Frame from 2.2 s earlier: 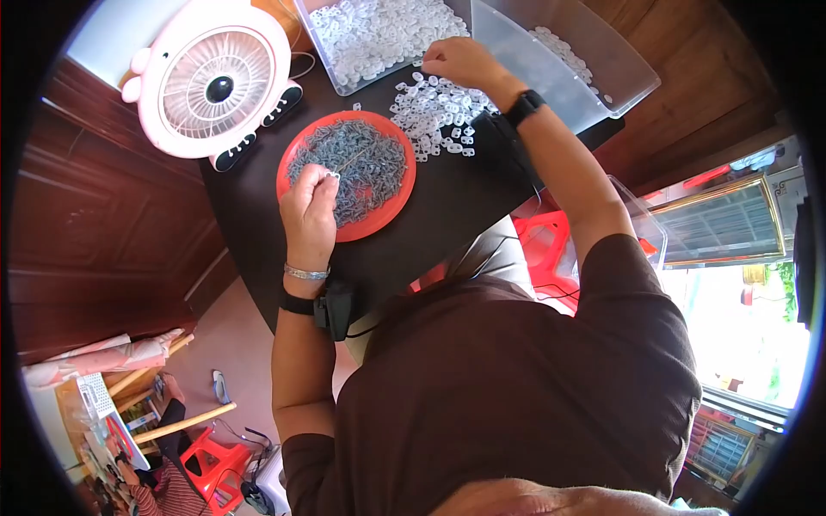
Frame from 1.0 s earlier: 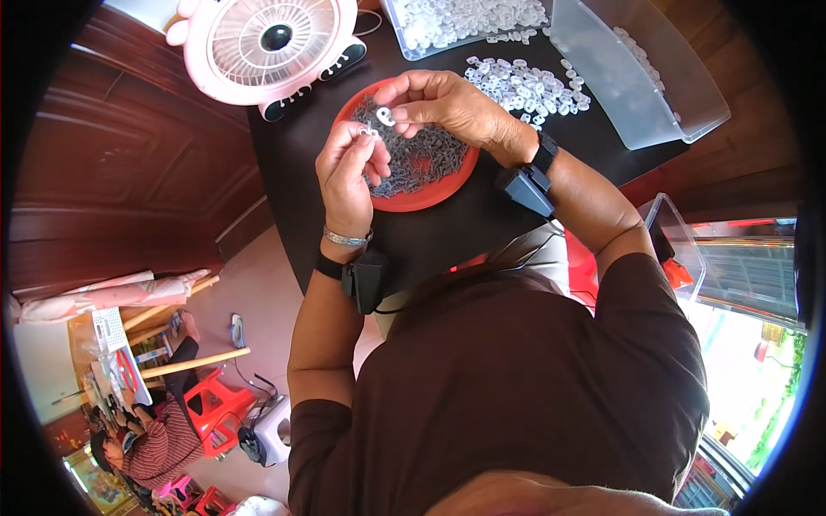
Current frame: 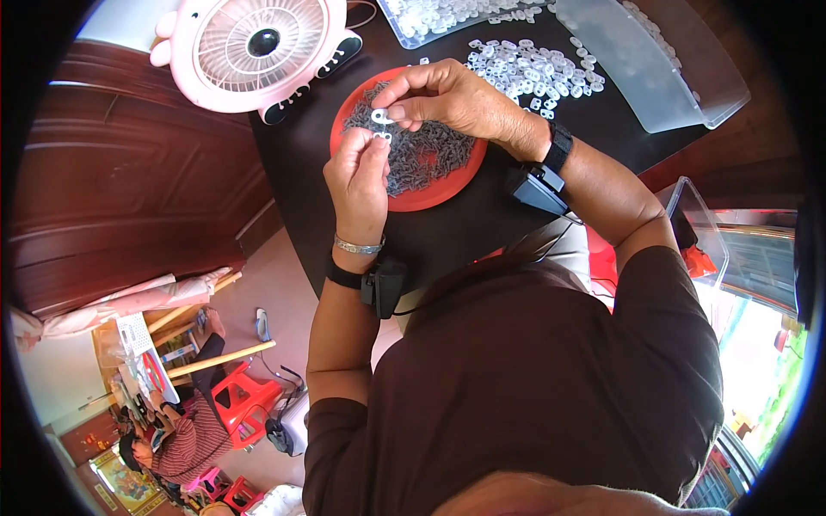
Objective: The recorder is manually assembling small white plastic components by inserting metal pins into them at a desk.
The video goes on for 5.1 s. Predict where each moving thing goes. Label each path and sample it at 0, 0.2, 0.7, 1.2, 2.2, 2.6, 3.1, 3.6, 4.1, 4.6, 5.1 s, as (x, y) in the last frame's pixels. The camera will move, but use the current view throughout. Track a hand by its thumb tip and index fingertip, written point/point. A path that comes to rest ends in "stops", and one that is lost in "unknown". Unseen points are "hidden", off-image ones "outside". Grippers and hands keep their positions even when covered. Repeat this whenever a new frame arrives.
white plastic cover piece: (382, 116) (382, 118) (382, 118) (379, 128) (387, 134) (386, 138) (383, 138) (389, 136) (388, 137) hidden hidden
left hand: (383, 138)/(386, 152) (381, 139)/(386, 151) (381, 140)/(385, 151) (382, 139)/(386, 151) (375, 134)/(390, 147) (367, 136)/(387, 152) (361, 135)/(384, 146) (374, 135)/(390, 152) (369, 136)/(384, 156) (357, 137)/(374, 148) (348, 126)/(365, 140)
right hand: (390, 112)/(378, 108) (390, 116)/(377, 112) (391, 116)/(375, 110) (389, 127)/(377, 121) (390, 159)/(373, 131) (389, 163)/(377, 135) (386, 167)/(369, 133) (395, 158)/(380, 132) (393, 163)/(379, 136) outside (452, 34)/(438, 26)

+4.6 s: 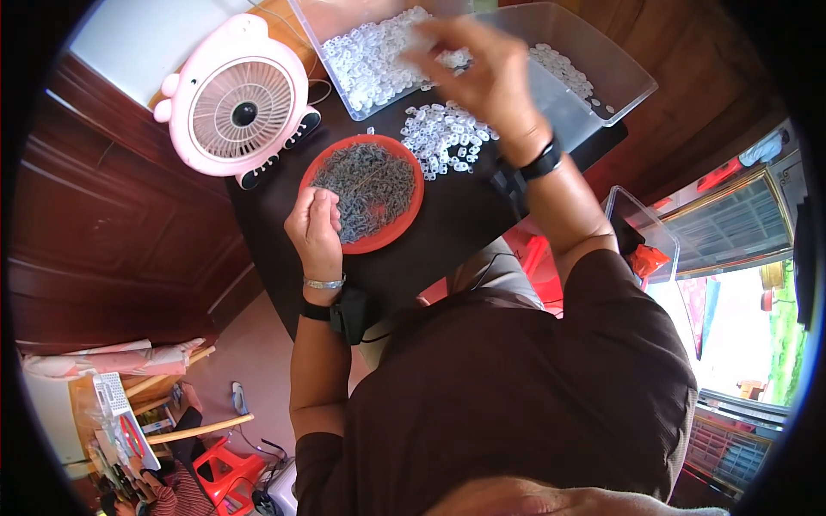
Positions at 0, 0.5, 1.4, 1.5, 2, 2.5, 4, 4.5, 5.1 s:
left hand: (321, 191)/(335, 201) (315, 183)/(328, 194) (325, 184)/(336, 194) (325, 184)/(337, 194) (327, 185)/(338, 196) (330, 186)/(342, 197) (337, 188)/(346, 201) (344, 186)/(347, 202) (348, 188)/(351, 204)
right hand: (409, 63)/(416, 33) (394, 103)/(383, 97) (473, 122)/(478, 93) (471, 122)/(482, 96) (449, 111)/(447, 85) (427, 69)/(448, 66) (439, 87)/(454, 72) (586, 99)/(596, 94) (599, 115)/(610, 104)

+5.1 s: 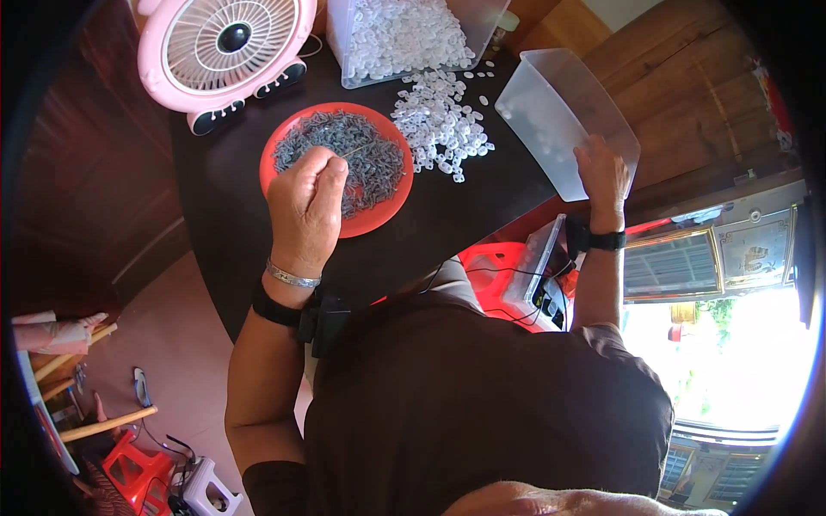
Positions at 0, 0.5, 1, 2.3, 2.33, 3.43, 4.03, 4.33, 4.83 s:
small clear plastic bin: (565, 121) (574, 123) (574, 123) (574, 123) (574, 123) (551, 99) stops
left hand: (339, 159)/(334, 179) (349, 169)/(348, 183) (354, 184)/(353, 194) (347, 168)/(345, 182) (345, 168)/(344, 183) (347, 170)/(344, 185) (352, 171)/(348, 188) stops
right hand: (578, 150)/(590, 144) (465, 62)/(468, 56) (474, 66)/(482, 65) (452, 101)/(464, 95) (456, 99)/(465, 90) (554, 112)/(552, 108) (462, 77)/(458, 72) (453, 73)/(454, 73) (516, 62)/(522, 52)

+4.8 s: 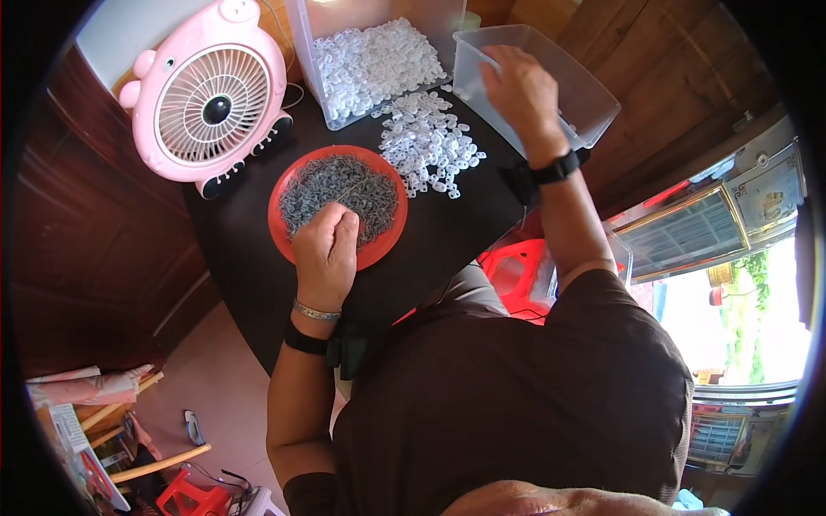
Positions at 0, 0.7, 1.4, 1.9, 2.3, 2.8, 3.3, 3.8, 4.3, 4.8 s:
white plastic base piece: hidden hidden hidden hidden hidden hidden hidden (410, 118) (318, 199) (318, 202)
left hand: (350, 214)/(350, 228) (349, 211)/(348, 226) (344, 211)/(343, 223) (321, 206)/(330, 218) (322, 206)/(330, 219) (322, 203)/(328, 215) (317, 202)/(325, 214) (306, 199)/(314, 208) (316, 201)/(321, 208) (315, 200)/(325, 209)
right hand: (485, 67)/(488, 55) (519, 96)/(526, 89) (468, 129)/(467, 116) (327, 123)/(330, 114) (326, 113)/(323, 111) (428, 131)/(423, 118) (440, 174)/(438, 165) (415, 124)/(406, 116) (330, 197)/(320, 192) (332, 209)/(319, 199)

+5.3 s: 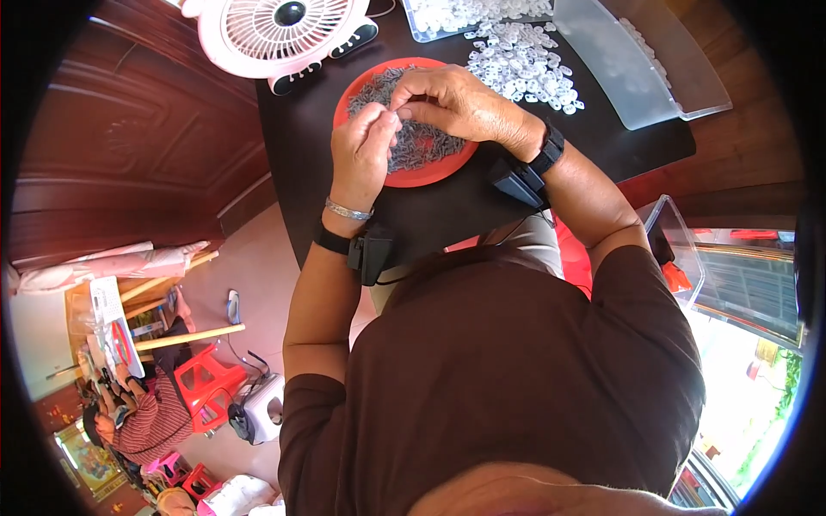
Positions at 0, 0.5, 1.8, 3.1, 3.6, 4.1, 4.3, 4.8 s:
white plastic base piece: (394, 112) (387, 110) (374, 103) (371, 103) (355, 104) (357, 103) (359, 104) (365, 105)
left hand: (390, 113)/(398, 127) (386, 110)/(394, 122) (367, 103)/(377, 103) (364, 101)/(376, 99) (348, 103)/(363, 107) (353, 102)/(367, 109) (352, 103)/(365, 107) (359, 105)/(372, 110)
right hand: (403, 113)/(398, 107) (401, 122)/(391, 102) (411, 144)/(407, 136) (425, 106)/(420, 97) (423, 104)/(415, 98) (421, 124)/(434, 105) (435, 162)/(427, 143) (418, 111)/(414, 103)

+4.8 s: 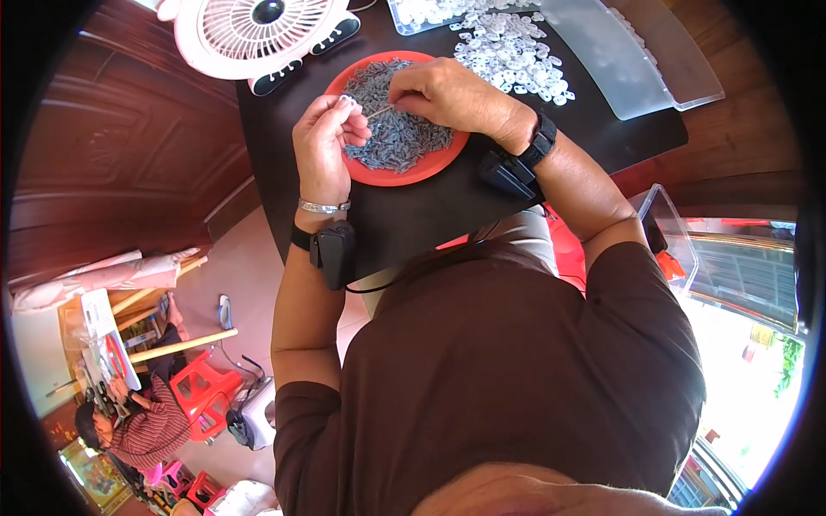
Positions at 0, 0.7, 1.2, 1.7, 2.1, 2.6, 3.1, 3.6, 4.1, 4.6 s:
white plastic base piece: (347, 102) (350, 101) (351, 100) (352, 101) (352, 101) (360, 104) (371, 108) (367, 105) (385, 112) (381, 111)
small metal pin: hidden hidden hidden hidden (389, 116) (381, 107) (378, 105) (380, 93) (376, 99) (381, 105)
left hand: (341, 102)/(355, 107) (344, 102)/(356, 105) (344, 102)/(357, 106) (344, 101)/(358, 106) (345, 102)/(358, 106) (356, 102)/(366, 113) (365, 106)/(378, 118) (363, 106)/(380, 118) (385, 115)/(393, 120) (377, 114)/(388, 119)
right hand: (403, 105)/(398, 97) (409, 161)/(395, 145) (403, 126)/(399, 118) (408, 145)/(405, 135) (398, 119)/(402, 112) (391, 109)/(399, 102) (383, 103)/(381, 105) (383, 91)/(396, 101) (380, 100)/(403, 107) (386, 106)/(397, 116)

